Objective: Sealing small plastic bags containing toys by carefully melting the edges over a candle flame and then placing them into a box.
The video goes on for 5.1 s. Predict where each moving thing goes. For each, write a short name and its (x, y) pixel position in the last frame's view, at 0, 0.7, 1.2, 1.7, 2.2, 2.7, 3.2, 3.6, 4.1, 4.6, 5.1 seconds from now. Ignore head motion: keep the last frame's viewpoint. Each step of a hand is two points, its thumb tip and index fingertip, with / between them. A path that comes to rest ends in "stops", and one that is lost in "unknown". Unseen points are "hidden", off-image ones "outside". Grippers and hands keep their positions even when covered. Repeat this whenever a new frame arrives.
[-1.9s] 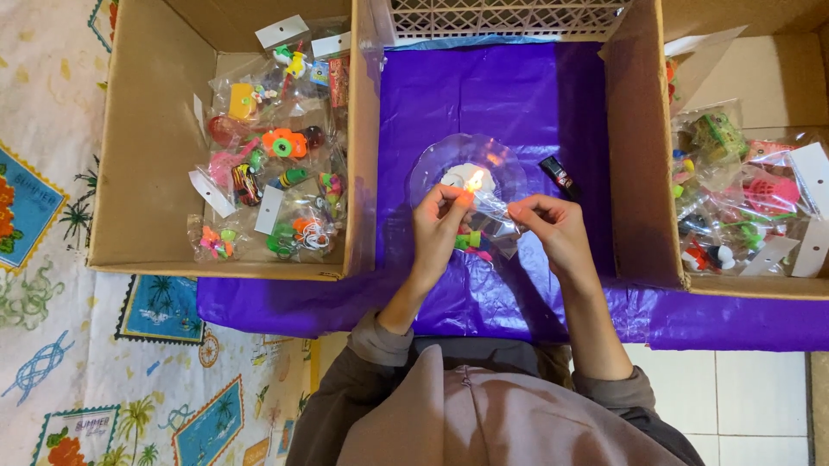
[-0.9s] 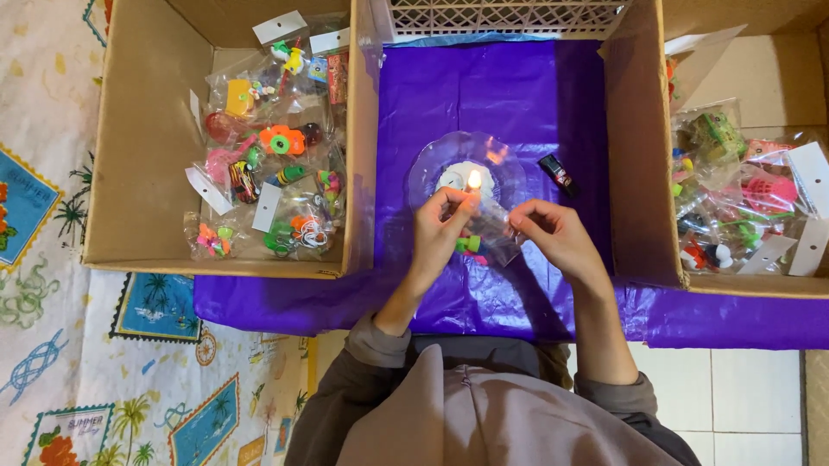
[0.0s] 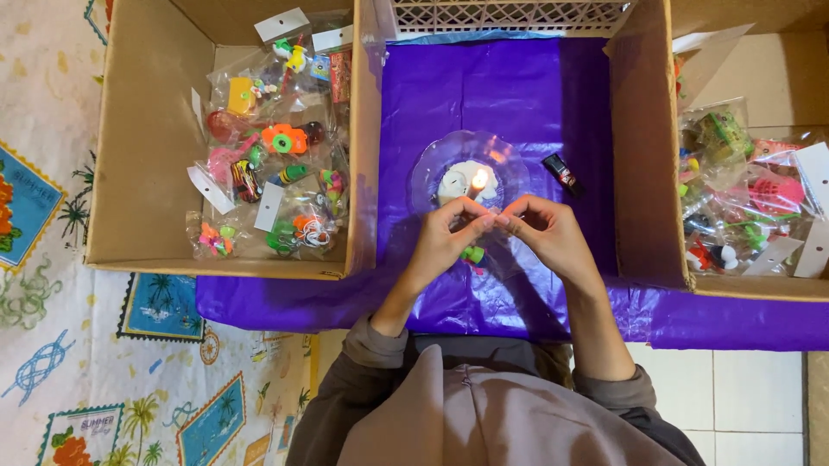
clear bag with green and pink toys: (478, 249) (476, 251) (475, 251) (486, 252) (515, 241) (780, 184) hidden hidden hidden hidden hidden
clear bag with orange toy and white string: (306, 228) (306, 228) (306, 228) (306, 228) (306, 228) (306, 228) (306, 228) (306, 228) (306, 228) (326, 233) (284, 220)
left hand: (494, 219)/(491, 217) (495, 232)/(493, 227) (494, 229)/(493, 224) (500, 226)/(498, 211) (512, 237)/(506, 218) (530, 218)/(539, 223) (524, 223)/(531, 225) (414, 231)/(425, 228) (314, 174)/(308, 155) (331, 199)/(326, 200) (276, 205)/(286, 184)
right hand: (496, 219)/(497, 216) (504, 210)/(496, 206) (497, 218)/(497, 215) (505, 233)/(506, 224) (545, 243)/(544, 204) outside outside (674, 191)/(663, 177) (400, 202)/(381, 200) (345, 209)/(325, 214) (368, 204)/(348, 197)

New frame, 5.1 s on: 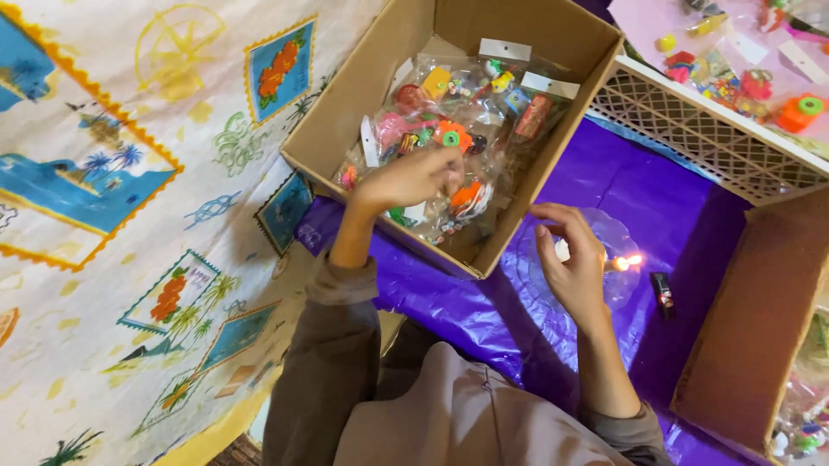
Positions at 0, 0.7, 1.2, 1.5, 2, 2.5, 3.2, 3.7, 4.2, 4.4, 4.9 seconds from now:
clear bag with orange toy and white string: (461, 198) (585, 274) (619, 313) (630, 325) (636, 333) (626, 337) (615, 352) (608, 362) (604, 365) (604, 362) (596, 355)
left hand: (454, 182)/(466, 170) (556, 292)/(579, 248) (606, 315)/(620, 297) (613, 298)/(618, 289) (623, 328)/(635, 279) (616, 321)/(624, 292) (606, 352)/(613, 301) (597, 345)/(598, 320) (597, 348)/(598, 320) (598, 351)/(602, 325) (586, 328)/(586, 316)
right hand: (541, 224)/(532, 210) (614, 263)/(630, 254) (656, 310)/(655, 298) (702, 302)/(701, 294) (663, 320)/(675, 314) (650, 333)/(659, 329) (634, 350)/(635, 349) (628, 361)/(636, 349) (636, 361)/(644, 357) (631, 359)/(639, 356) (619, 347)/(628, 335)

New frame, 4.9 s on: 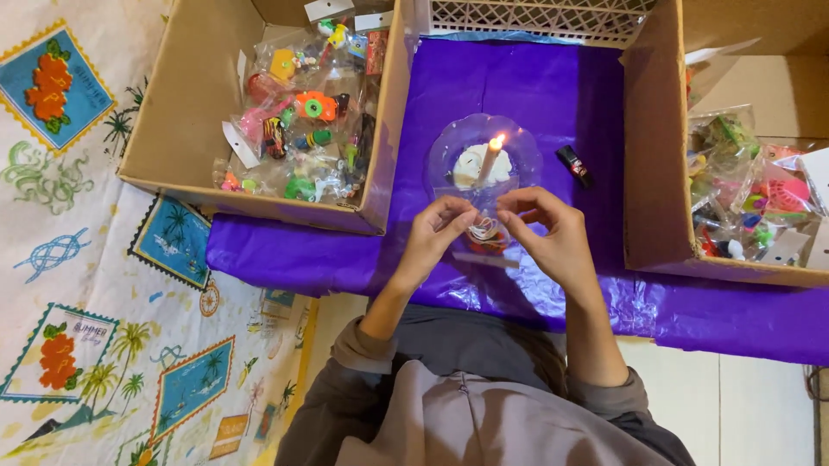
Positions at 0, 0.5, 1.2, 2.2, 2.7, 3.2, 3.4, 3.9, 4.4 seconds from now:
clear bag with orange toy and white string: (486, 233) (477, 229) (465, 210) (477, 204) (474, 208) (476, 210) (479, 206) (483, 206) (488, 206)
left hand: (474, 215)/(474, 205) (449, 202)/(456, 191) (445, 198)/(446, 182) (457, 195)/(458, 183) (453, 192)/(454, 189) (455, 187)/(456, 186) (468, 193)/(467, 179) (479, 203)/(478, 204) (481, 199)/(481, 202)
right hand: (500, 215)/(498, 198) (490, 210)/(490, 200) (484, 198)/(493, 166) (494, 203)/(498, 185) (494, 199)/(496, 189) (499, 197)/(502, 186) (497, 199)/(500, 189) (494, 202)/(493, 196) (496, 204)/(495, 193)

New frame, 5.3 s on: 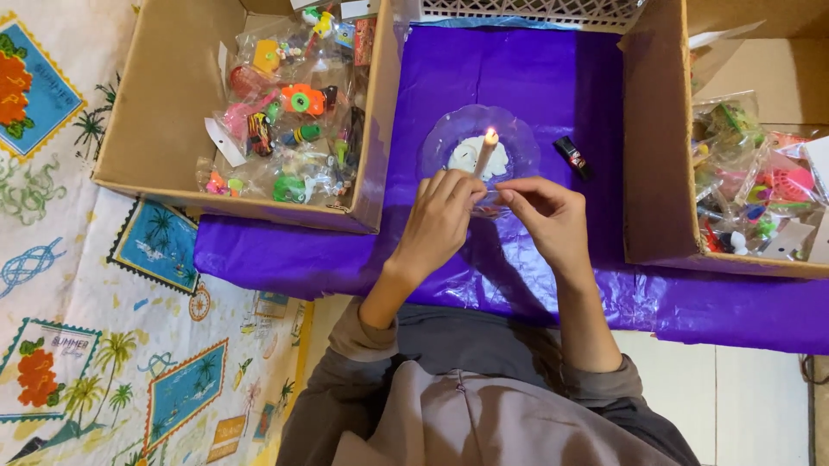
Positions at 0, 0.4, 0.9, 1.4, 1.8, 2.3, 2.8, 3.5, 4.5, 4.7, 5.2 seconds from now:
clear bag with orange toy and white string: (486, 206) (482, 209) (482, 209) (484, 202) (481, 196) (483, 199) (490, 204) (492, 197) (491, 205) (489, 209) (474, 219)
left hand: (478, 194)/(479, 196) (477, 192)/(478, 195) (479, 185)/(481, 187) (466, 180)/(469, 182) (463, 179)/(461, 181) (473, 192)/(477, 193) (483, 187)/(487, 197) (468, 182)/(471, 190) (488, 182)/(483, 186) (487, 186)/(480, 193) (474, 193)/(479, 204)
right hand: (502, 193)/(497, 184) (501, 191)/(496, 184) (505, 188)/(502, 179) (511, 179)/(510, 170) (510, 180)/(509, 173) (492, 187)/(495, 175) (527, 171)/(506, 172) (515, 174)/(515, 177) (499, 183)/(503, 189) (497, 186)/(499, 183) (487, 196)/(487, 193)

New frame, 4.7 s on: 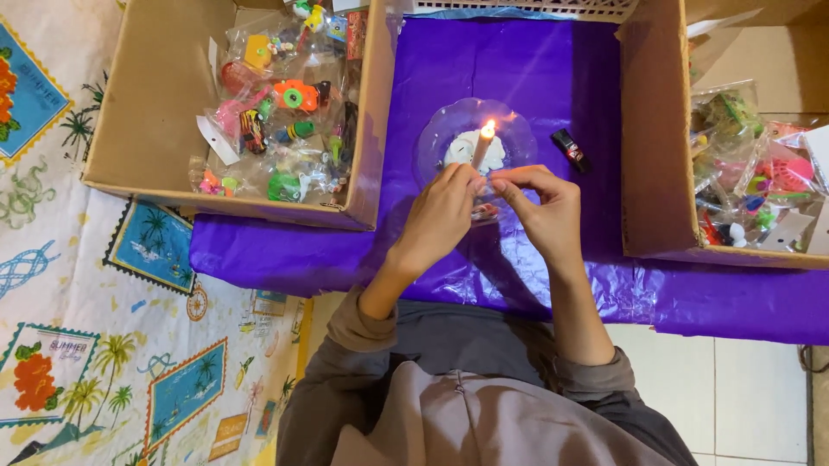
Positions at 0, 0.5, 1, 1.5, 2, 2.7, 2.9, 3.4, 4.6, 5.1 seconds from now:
clear bag with orange toy and white string: (484, 207) (470, 217) (478, 210) (481, 204) (483, 208) (481, 202) (477, 205) (481, 205) (481, 195) (476, 198)
left hand: (482, 184)/(475, 192) (469, 191)/(475, 201) (472, 191)/(476, 192) (472, 186)/(477, 191) (475, 193)/(479, 190) (446, 184)/(454, 187) (468, 187)/(471, 188) (472, 189)/(472, 196) (462, 171)/(467, 162) (446, 159)/(456, 156)
right hand: (492, 184)/(494, 181) (482, 195)/(482, 191) (488, 193)/(490, 186) (501, 178)/(490, 178) (495, 182)/(495, 177) (497, 176)/(497, 171) (479, 184)/(480, 180) (482, 192)/(485, 167) (511, 167)/(501, 187) (507, 153)/(496, 170)

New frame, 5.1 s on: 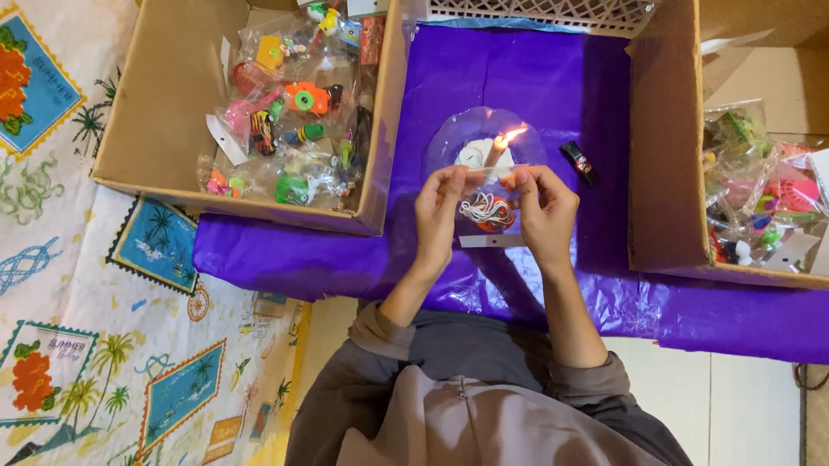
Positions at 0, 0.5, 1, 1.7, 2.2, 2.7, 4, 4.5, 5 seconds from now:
clear bag with orange toy and white string: (487, 210) (474, 194) (470, 185) (468, 179) (469, 181) (469, 176) stops
left hand: (459, 170)/(468, 167) (443, 154)/(453, 165) (439, 147)/(448, 161) (438, 141)/(453, 154) (436, 143)/(449, 158) (438, 143)/(448, 159) (436, 140)/(446, 162) (438, 141)/(447, 163) (443, 140)/(451, 161)
right hand: (520, 167)/(508, 182) (507, 159)/(495, 175) (502, 150)/(493, 170) (496, 146)/(492, 160) (495, 147)/(490, 157) (501, 144)/(496, 159) (494, 148)/(489, 161) (497, 149)/(492, 162) (503, 151)/(498, 164)

